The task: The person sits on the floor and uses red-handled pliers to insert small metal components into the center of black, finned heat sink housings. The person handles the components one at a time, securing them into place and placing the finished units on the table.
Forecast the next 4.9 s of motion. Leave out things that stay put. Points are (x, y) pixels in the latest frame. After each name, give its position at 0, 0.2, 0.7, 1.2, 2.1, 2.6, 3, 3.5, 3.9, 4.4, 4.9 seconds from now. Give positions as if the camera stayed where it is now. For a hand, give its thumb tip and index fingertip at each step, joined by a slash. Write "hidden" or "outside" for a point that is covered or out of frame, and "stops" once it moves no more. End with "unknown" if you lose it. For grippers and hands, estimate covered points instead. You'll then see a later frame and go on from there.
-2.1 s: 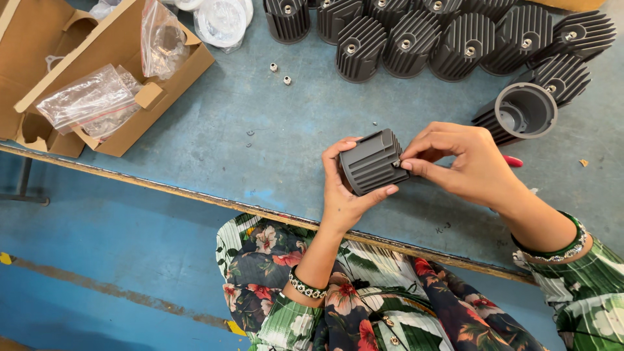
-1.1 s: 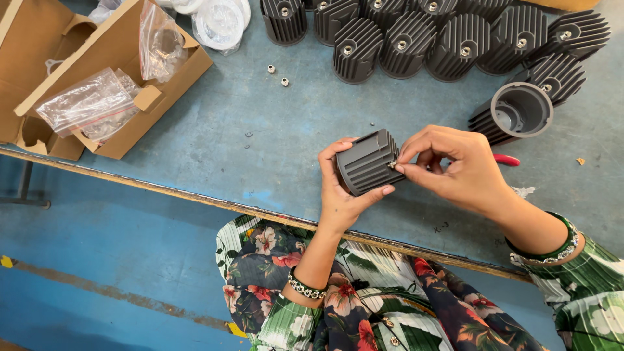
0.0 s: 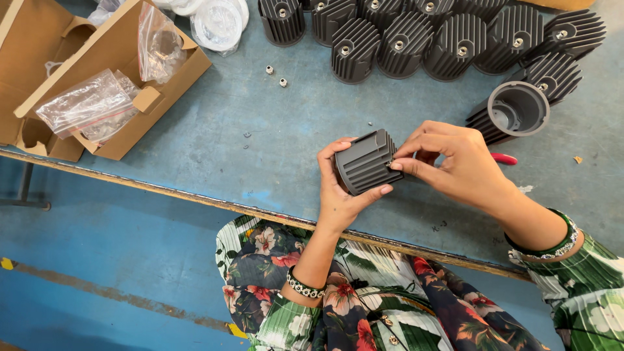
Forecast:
black finned heat sink housing: (368, 162) (367, 162) (367, 162) (365, 162) (352, 160) (346, 160) (346, 162) (352, 165) (355, 167) (356, 168) (350, 161)
small silver metal fitting: (390, 165) (390, 165) (391, 165) (387, 162) (351, 173) (355, 179) (356, 179) (365, 181) (370, 186) (369, 191) (372, 179)
red-handled pliers: (502, 159) (502, 159) (502, 159) (502, 159) (459, 168) (426, 239) (408, 248) (398, 237) (401, 235) (401, 239) (400, 230)
left hand: (389, 190)/(346, 144) (390, 190)/(347, 144) (390, 191)/(347, 145) (385, 190)/(342, 143) (316, 147)/(353, 133) (317, 156)/(332, 136) (318, 155)/(346, 135) (330, 161)/(335, 140) (336, 168)/(337, 143) (340, 170)/(341, 145) (319, 162)/(353, 136)
right hand: (397, 165)/(398, 156) (398, 166)/(397, 154) (400, 168)/(399, 156) (411, 160)/(405, 149) (475, 187)/(483, 169) (438, 258)/(433, 275) (416, 273)/(393, 251) (418, 277)/(393, 254) (416, 266)/(396, 253) (419, 275)/(416, 276) (413, 266)/(405, 267)

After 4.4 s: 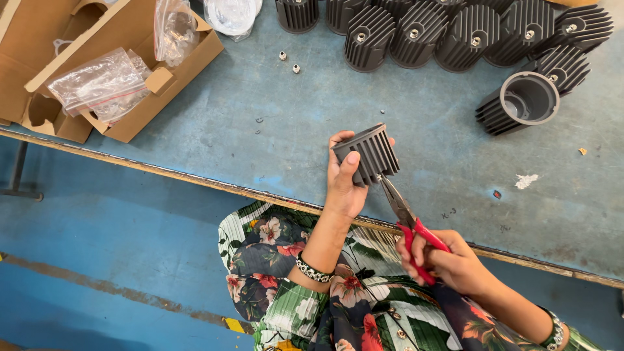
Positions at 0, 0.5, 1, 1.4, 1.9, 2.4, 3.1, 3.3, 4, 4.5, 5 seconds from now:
black finned heat sink housing: (368, 154) (362, 147) (363, 148) (362, 148) (356, 150) (351, 148) (332, 146) (335, 147) (335, 147) (344, 145) (348, 148)
small silver metal fitting: (379, 177) (381, 167) (379, 163) (377, 163) (373, 166) (367, 164) (405, 147) (405, 147) (410, 143) (369, 161) (365, 163)
red-handled pliers: (410, 224) (409, 216) (410, 212) (411, 210) (406, 215) (403, 212) (443, 181) (449, 169) (456, 170) (410, 200) (409, 200)
left hand: (353, 155)/(351, 133) (333, 146)/(364, 124) (339, 150)/(359, 125) (345, 151)/(351, 134) (346, 157)/(341, 138) (338, 155)/(354, 125) (317, 150)/(323, 124) (320, 151)/(326, 124) (316, 152)/(331, 123) (320, 157)/(344, 122) (329, 155)/(348, 125)
right hand: (426, 262)/(423, 262) (419, 254)/(411, 254) (421, 243)/(414, 241) (424, 241)/(418, 237) (421, 251)/(423, 253) (436, 240)/(434, 245) (455, 217)/(455, 202) (471, 206)/(472, 183) (474, 197)/(472, 178) (432, 227)/(421, 216) (430, 226)/(418, 212)

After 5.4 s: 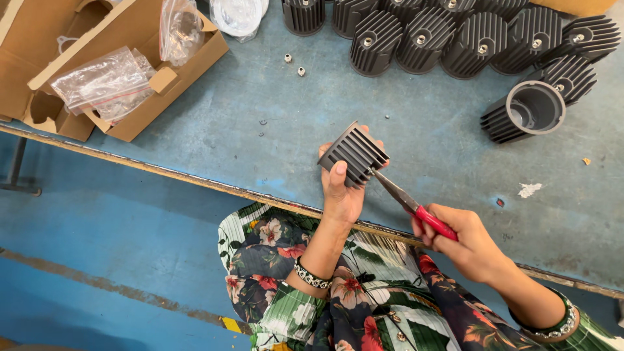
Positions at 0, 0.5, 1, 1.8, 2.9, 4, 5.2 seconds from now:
black finned heat sink housing: (354, 154) (356, 157) (348, 153) (340, 150) (347, 147) (348, 149) (351, 151)
small silver metal fitting: (372, 171) (375, 174) (363, 170) (399, 159) (390, 164) (385, 167) (394, 161)
red-handled pliers: (415, 210) (413, 220) (400, 223) (467, 179) (504, 172) stops
left hand: (342, 163)/(340, 146) (346, 166)/(339, 148) (330, 159)/(354, 131) (323, 156)/(335, 128) (318, 150)/(343, 126) (319, 152)/(343, 126) (325, 154)/(345, 127)
right hand: (437, 242)/(434, 238) (449, 247)/(443, 240) (439, 254)/(419, 251) (482, 212)/(467, 181) (400, 165)/(397, 153) (389, 175)/(391, 162) (397, 170)/(397, 154)

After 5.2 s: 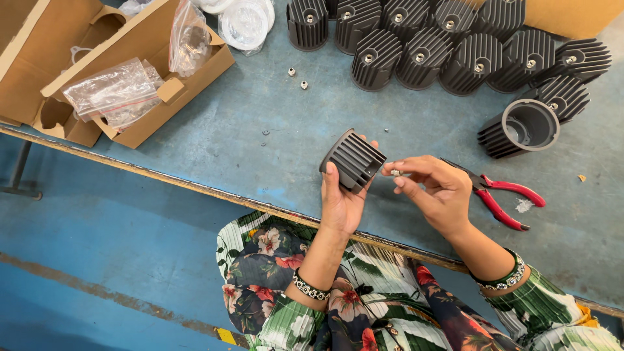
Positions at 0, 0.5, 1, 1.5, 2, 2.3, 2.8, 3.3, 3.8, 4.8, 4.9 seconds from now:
black finned heat sink housing: (353, 161) (372, 162) (370, 171) (379, 170) (385, 178) stops
small silver metal fitting: (395, 173) (398, 169) (395, 176) (413, 160) (410, 177) (397, 178) stops
left hand: (327, 164)/(347, 137) (348, 159)/(356, 150) (374, 145)/(355, 123) (365, 188)/(397, 146) (384, 213)/(369, 137) (393, 207)/(372, 140) (392, 207)/(375, 146) stops
right hand: (398, 181)/(398, 166) (399, 175)/(405, 162) (399, 181)/(399, 171) (420, 162)/(415, 154) (416, 183)/(415, 173) (412, 184)/(407, 175) (412, 182)/(407, 175) (411, 185)/(410, 176) (411, 185)/(409, 178) (406, 186)/(407, 174) (406, 187)/(405, 176)

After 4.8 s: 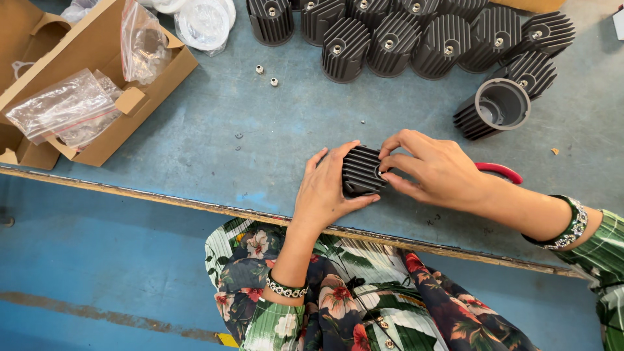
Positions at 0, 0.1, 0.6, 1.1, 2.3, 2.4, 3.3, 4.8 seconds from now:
black finned heat sink housing: (363, 171) (363, 171) (364, 172) (322, 153) (337, 144) (336, 150) (354, 160) (343, 151)
small silver metal fitting: (380, 173) (379, 173) (381, 172) (321, 131) (343, 166) (345, 167) (367, 180) (361, 165)
red-handled pliers: (497, 171) (497, 171) (462, 171) (469, 169) (406, 216) (411, 218) (410, 223) (400, 211)
left hand: (377, 200)/(354, 141) (376, 200)/(354, 141) (372, 198)/(346, 145) (303, 166)/(307, 131) (303, 148)/(305, 130) (310, 150)/(310, 133) (332, 163)/(333, 155) (314, 156)/(335, 140)
right hand: (388, 179)/(387, 168) (387, 181)/(385, 170) (470, 203)/(485, 171) (479, 181)/(479, 173) (446, 271)/(398, 238) (447, 267)/(406, 231) (441, 263)/(408, 234) (426, 246)/(411, 245)

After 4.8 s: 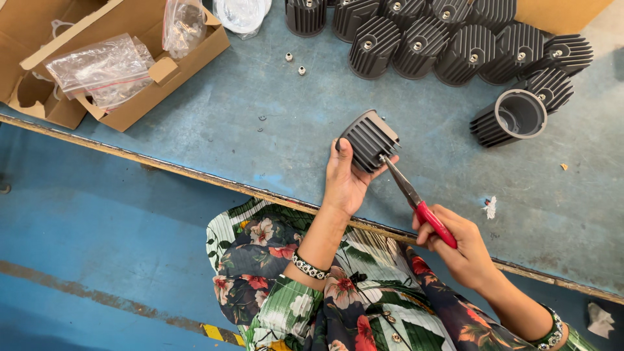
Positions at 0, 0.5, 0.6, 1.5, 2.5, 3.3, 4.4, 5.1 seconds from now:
black finned heat sink housing: (369, 141) (370, 142) (369, 142) (360, 140) (358, 139) (357, 139) (345, 136) (349, 139)
small silver metal fitting: (383, 157) (382, 159) (381, 160) (375, 156) (373, 158) (372, 154) (400, 151) (383, 155)
red-handled pliers: (418, 205) (418, 203) (420, 204) (413, 198) (413, 196) (416, 191) (436, 183) (459, 182)
left hand: (341, 142)/(360, 131) (350, 141)/(355, 136) (354, 142)/(353, 138) (352, 144)/(348, 140) (347, 142)/(347, 134) (350, 144)/(347, 140) (338, 142)/(333, 139) (339, 145)/(334, 138)
right hand: (438, 242)/(423, 240) (437, 241)/(425, 234) (438, 240)/(430, 234) (449, 235)/(438, 232) (440, 233)/(421, 223) (442, 229)/(435, 226) (462, 223)/(440, 206) (489, 217)/(462, 197)

